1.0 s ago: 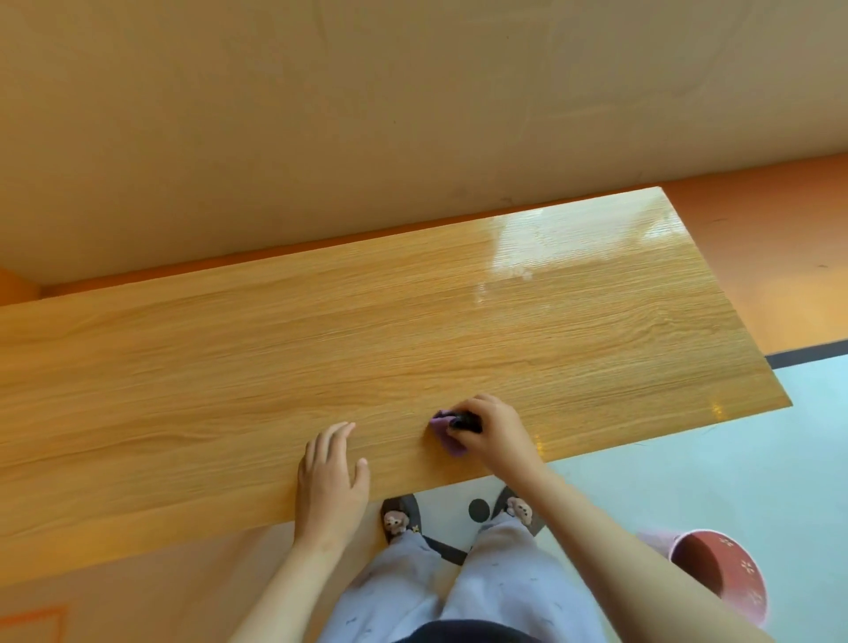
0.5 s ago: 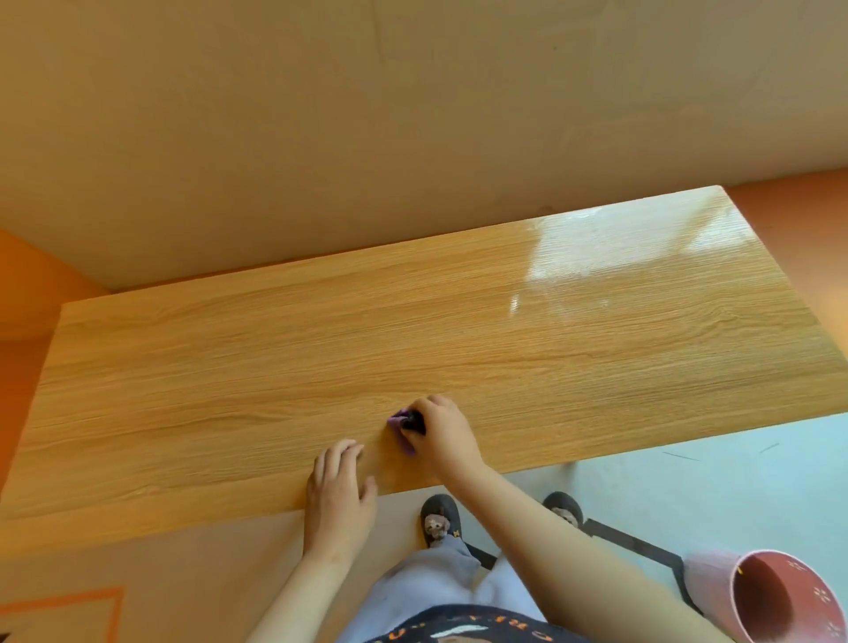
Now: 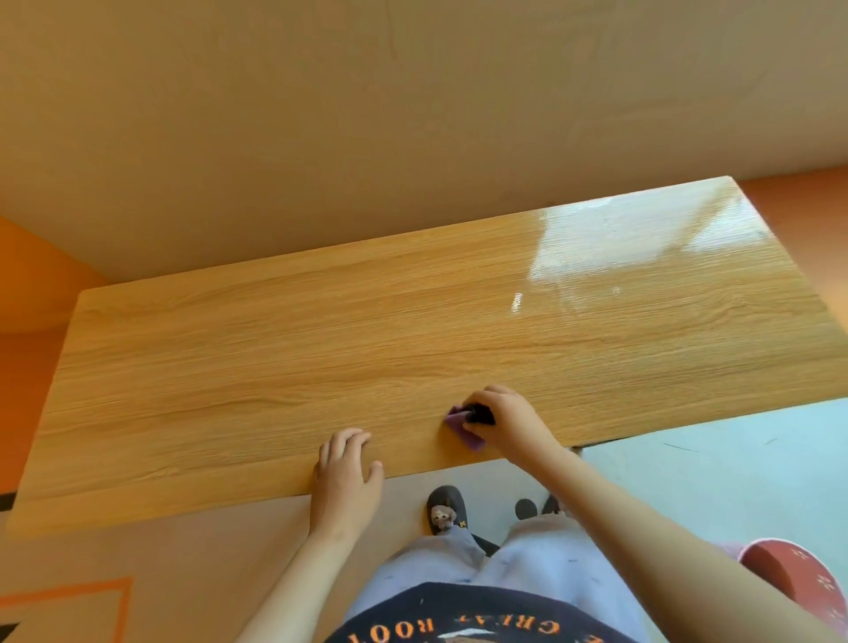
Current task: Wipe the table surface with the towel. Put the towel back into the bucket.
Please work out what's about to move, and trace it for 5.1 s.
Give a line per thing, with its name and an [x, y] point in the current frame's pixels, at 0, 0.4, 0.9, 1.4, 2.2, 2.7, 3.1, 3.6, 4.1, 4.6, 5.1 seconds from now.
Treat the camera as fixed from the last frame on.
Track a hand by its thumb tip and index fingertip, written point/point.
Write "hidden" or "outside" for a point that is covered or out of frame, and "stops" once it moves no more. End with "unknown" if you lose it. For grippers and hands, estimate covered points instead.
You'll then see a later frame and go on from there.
purple towel with black trim: [468, 424] [598, 423] [784, 385] outside [782, 302] [677, 322] [646, 371] outside outside outside [821, 556]
left hand: [374, 457]/[370, 431] [449, 422]/[455, 401] [747, 384]/[770, 351] [811, 316]/[777, 313] [728, 266]/[695, 281] [637, 303]/[645, 301] [610, 337]/[623, 319] outside outside outside [790, 530]/[804, 534]
right hand: [467, 422]/[465, 408] [596, 420]/[602, 406] [775, 373]/[726, 355] outside [802, 288]/[802, 260] [717, 274]/[706, 268] [725, 341]/[649, 340] outside outside outside [825, 579]/[834, 577]

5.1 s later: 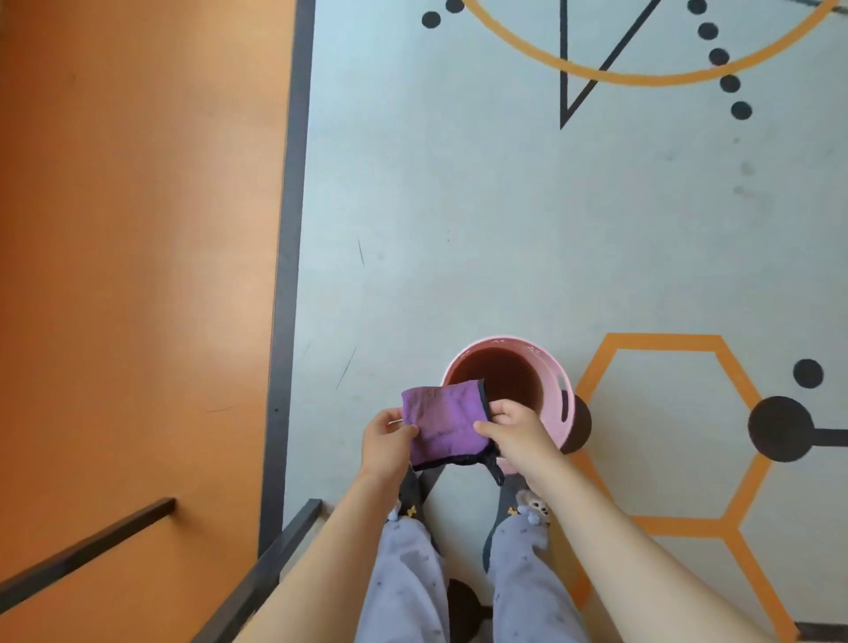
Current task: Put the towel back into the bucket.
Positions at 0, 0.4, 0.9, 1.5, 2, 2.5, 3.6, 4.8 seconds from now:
purple towel with black trim: [447, 424] [442, 403] [442, 404] [442, 405] [460, 420] [460, 420] hidden hidden
left hand: [411, 434]/[418, 421] [413, 394]/[424, 394] [424, 394]/[438, 394] [431, 423]/[423, 418] [458, 393]/[467, 375] outside/[687, 616] unknown
right hand: [476, 428]/[474, 419] [462, 386]/[462, 400] [456, 388]/[450, 389] [459, 417]/[468, 398] [507, 401]/[494, 386] outside unknown

